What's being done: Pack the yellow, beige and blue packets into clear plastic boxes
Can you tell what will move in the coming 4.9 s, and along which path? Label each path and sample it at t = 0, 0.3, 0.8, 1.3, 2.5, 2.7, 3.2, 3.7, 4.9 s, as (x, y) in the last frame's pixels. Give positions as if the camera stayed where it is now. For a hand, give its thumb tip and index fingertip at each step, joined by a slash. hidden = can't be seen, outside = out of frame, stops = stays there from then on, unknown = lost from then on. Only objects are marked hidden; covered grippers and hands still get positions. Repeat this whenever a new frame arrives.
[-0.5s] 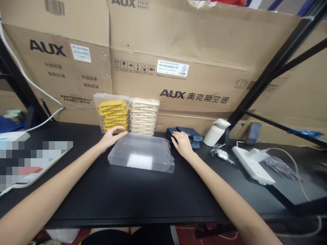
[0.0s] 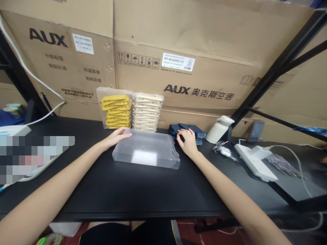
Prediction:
clear plastic box: (146, 149) (147, 149) (148, 149) (148, 150) (147, 149) (147, 149) (143, 147) (136, 144) (136, 142)
dark blue packet: (177, 129) (177, 129) (177, 129) (177, 129) (177, 129) (176, 128) (179, 130) (178, 137) (173, 140)
left hand: (132, 134)/(131, 131) (132, 134)/(131, 132) (132, 134)/(131, 132) (132, 134)/(131, 133) (132, 134)/(131, 133) (132, 134)/(131, 133) (129, 133)/(128, 130) (122, 128)/(122, 126) (122, 128)/(122, 127)
right hand: (178, 136)/(176, 136) (178, 136)/(176, 137) (176, 137)/(174, 135) (177, 137)/(176, 135) (177, 136)/(176, 136) (176, 135)/(175, 133) (184, 132)/(187, 123) (184, 131)/(188, 131) (173, 138)/(176, 137)

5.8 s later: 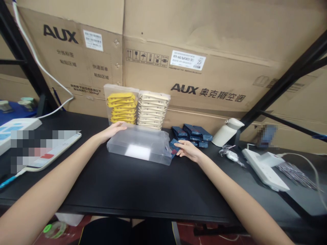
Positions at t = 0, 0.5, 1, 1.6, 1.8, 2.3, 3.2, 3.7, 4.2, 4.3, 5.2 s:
clear plastic box: (139, 144) (140, 144) (140, 144) (148, 150) (157, 162) (177, 179) (165, 161) (150, 151) (150, 152) (149, 151) (142, 138)
dark blue packet: (174, 146) (165, 148) (162, 151) (157, 155) (152, 160) (150, 161) hidden hidden hidden hidden hidden
dark blue packet: (179, 131) (179, 131) (179, 131) (179, 131) (179, 131) (179, 131) (179, 131) (179, 131) (181, 131) (182, 130) (179, 145)
left hand: (128, 127)/(128, 125) (128, 127)/(128, 125) (128, 127)/(128, 125) (136, 131)/(136, 130) (142, 137)/(143, 134) (157, 147)/(158, 140) (148, 139)/(148, 130) (137, 133)/(138, 126) (138, 133)/(138, 126) (137, 133)/(137, 126) (128, 125)/(128, 116)
right hand: (173, 145)/(175, 144) (170, 148)/(176, 147) (171, 149)/(167, 147) (167, 152)/(160, 146) (163, 158)/(156, 153) (149, 165)/(151, 148) (165, 153)/(160, 153) (184, 137)/(182, 137) (179, 139)/(178, 135) (182, 137)/(180, 134) (180, 135)/(180, 137)

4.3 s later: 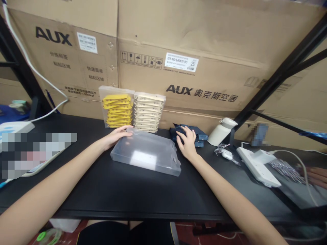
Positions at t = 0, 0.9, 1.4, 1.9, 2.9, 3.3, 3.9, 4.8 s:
clear plastic box: (146, 152) (138, 139) (140, 141) (141, 141) (138, 146) (139, 145) (144, 148) (148, 148)
dark blue packet: (177, 131) (174, 145) (172, 144) (175, 145) (170, 154) (169, 155) (166, 151) (158, 151)
left hand: (133, 134)/(134, 127) (124, 127)/(124, 117) (127, 127)/(126, 122) (126, 128)/(126, 122) (127, 126)/(126, 122) (127, 126)/(126, 123) (131, 129)/(131, 127) (134, 131)/(134, 131)
right hand: (178, 137)/(176, 134) (175, 135)/(176, 137) (173, 139)/(169, 137) (177, 141)/(171, 138) (171, 142)/(170, 139) (173, 145)/(166, 142) (173, 150)/(168, 137) (167, 143)/(165, 137)

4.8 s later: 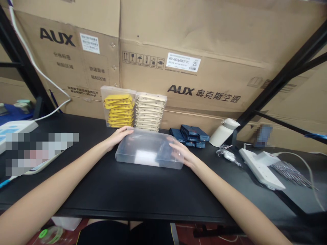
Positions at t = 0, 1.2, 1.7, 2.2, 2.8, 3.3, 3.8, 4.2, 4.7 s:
clear plastic box: (149, 148) (174, 173) (176, 178) stops
dark blue packet: (159, 151) (157, 163) (156, 166) (155, 168) (149, 166) (148, 166) (145, 167) (146, 170) (151, 175)
left hand: (135, 131)/(135, 131) (150, 150)/(154, 137) (152, 153)/(156, 143) (152, 153)/(156, 144) (152, 152)/(156, 145) stops
right hand: (168, 144)/(166, 138) (156, 161)/(154, 151) (160, 168)/(155, 151) (160, 172)/(157, 161) (154, 163)/(152, 149) (156, 164)/(151, 151) (155, 164)/(153, 158) (156, 164)/(151, 155) (155, 168)/(151, 161)

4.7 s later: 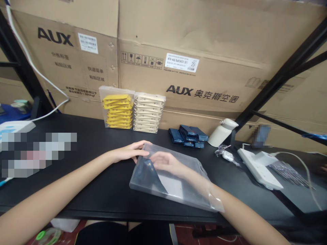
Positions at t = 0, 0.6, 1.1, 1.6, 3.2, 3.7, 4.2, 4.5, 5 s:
clear plastic box: (174, 177) (174, 177) (174, 177) (174, 177) hidden hidden (140, 145) stops
dark blue packet: (150, 176) (150, 176) (150, 176) (150, 175) (122, 145) stops
right hand: (154, 168)/(149, 161) (153, 167)/(148, 161) (153, 166)/(149, 162) (153, 166)/(149, 162) (175, 144)/(173, 138) (172, 146)/(171, 140) (171, 146)/(174, 141) (174, 147)/(173, 140) (174, 144)/(172, 141)

